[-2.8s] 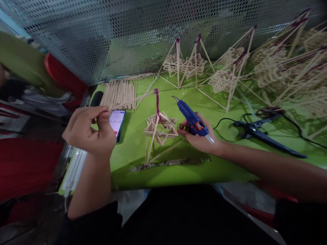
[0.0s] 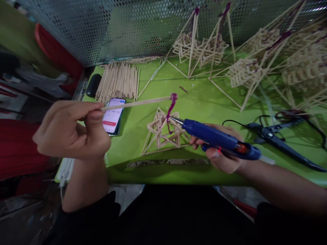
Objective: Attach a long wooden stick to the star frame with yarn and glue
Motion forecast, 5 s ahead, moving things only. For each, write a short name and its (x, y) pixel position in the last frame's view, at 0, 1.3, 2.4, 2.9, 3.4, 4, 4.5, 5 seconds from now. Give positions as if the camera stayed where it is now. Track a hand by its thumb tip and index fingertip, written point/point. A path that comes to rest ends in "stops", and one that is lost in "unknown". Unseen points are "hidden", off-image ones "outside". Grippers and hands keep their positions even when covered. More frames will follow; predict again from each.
blue hot glue gun: (217, 138) (213, 139) (211, 140) (219, 131) (202, 125) (205, 128) (221, 124) (184, 88)
long wooden stick with purple yarn tip: (139, 103) (136, 102) (135, 101) (135, 101) (135, 101) (138, 100) (133, 103) (133, 106)
wooden star frame with purple yarn: (166, 131) (166, 131) (166, 131) (166, 131) (166, 131) (167, 128) (161, 131) (159, 133)
right hand: (198, 157)/(199, 150) (196, 156)/(202, 149) (202, 159)/(197, 152) (207, 149)/(198, 143) (182, 134)/(189, 131) (186, 136)/(189, 137) (199, 131)/(203, 129) (169, 97)/(174, 96)

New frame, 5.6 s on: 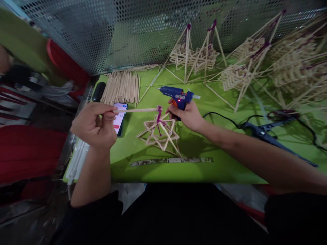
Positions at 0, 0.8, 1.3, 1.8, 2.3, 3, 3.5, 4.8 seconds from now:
blue hot glue gun: (177, 96) (198, 97) (216, 98) (218, 108) (218, 110) (216, 110) (214, 110) (212, 118)
long wooden stick with purple yarn tip: (138, 110) (143, 98) (147, 99) (150, 104) (150, 104) (151, 104) (150, 104) (147, 104)
wooden star frame with purple yarn: (161, 133) (166, 130) (169, 128) stops
left hand: (114, 108)/(116, 109) (121, 104)/(124, 106) (127, 105)/(127, 106) (129, 106)/(130, 106) (131, 106)/(132, 106) (131, 106)/(132, 106) (130, 105)/(130, 107) (127, 106)/(127, 106)

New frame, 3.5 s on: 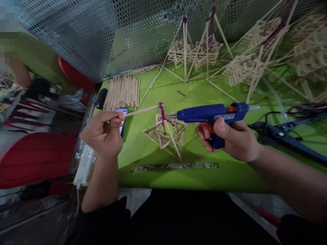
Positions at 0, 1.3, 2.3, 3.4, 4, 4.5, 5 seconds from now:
blue hot glue gun: (212, 115) (209, 124) (213, 125) (207, 132) (213, 121) (215, 128) (197, 146)
right hand: (212, 123)/(209, 138) (206, 135)/(200, 143) (203, 137)/(196, 138) (194, 150)/(190, 148) (204, 131)/(198, 143) (198, 145)/(197, 141) (196, 146)/(189, 138)

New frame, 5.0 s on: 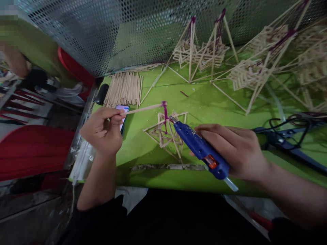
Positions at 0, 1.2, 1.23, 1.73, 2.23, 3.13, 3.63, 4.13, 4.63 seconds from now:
blue hot glue gun: (200, 148) (242, 119) (235, 114) (193, 106) (199, 109) (207, 107) (202, 104) (198, 99) (197, 100)
long wooden stick with purple yarn tip: (144, 109) (144, 108) (144, 108) (144, 104) (141, 101) (143, 102) (141, 102) stops
left hand: (122, 113)/(123, 112) (120, 113)/(123, 112) (120, 113)/(123, 112) (119, 112)/(122, 112) (118, 111)/(121, 112) (120, 111)/(122, 112) (118, 111)/(120, 111) (116, 112)/(121, 110) (115, 112)/(120, 111)
right hand: (199, 148)/(193, 140) (210, 127)/(210, 119) (210, 127)/(210, 119) (179, 119)/(184, 112) (181, 121)/(189, 114) (189, 116)/(194, 111) (191, 119)/(195, 111) (189, 112)/(194, 109) (187, 113)/(191, 108)

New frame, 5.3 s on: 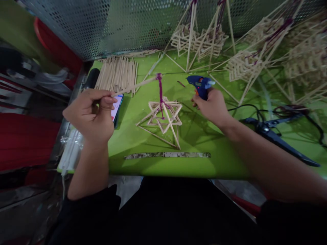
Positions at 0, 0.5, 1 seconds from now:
blue hot glue gun: (200, 84) (200, 92) (202, 93)
right hand: (192, 96)/(195, 94) (206, 102)/(207, 84) (182, 110)/(184, 104)

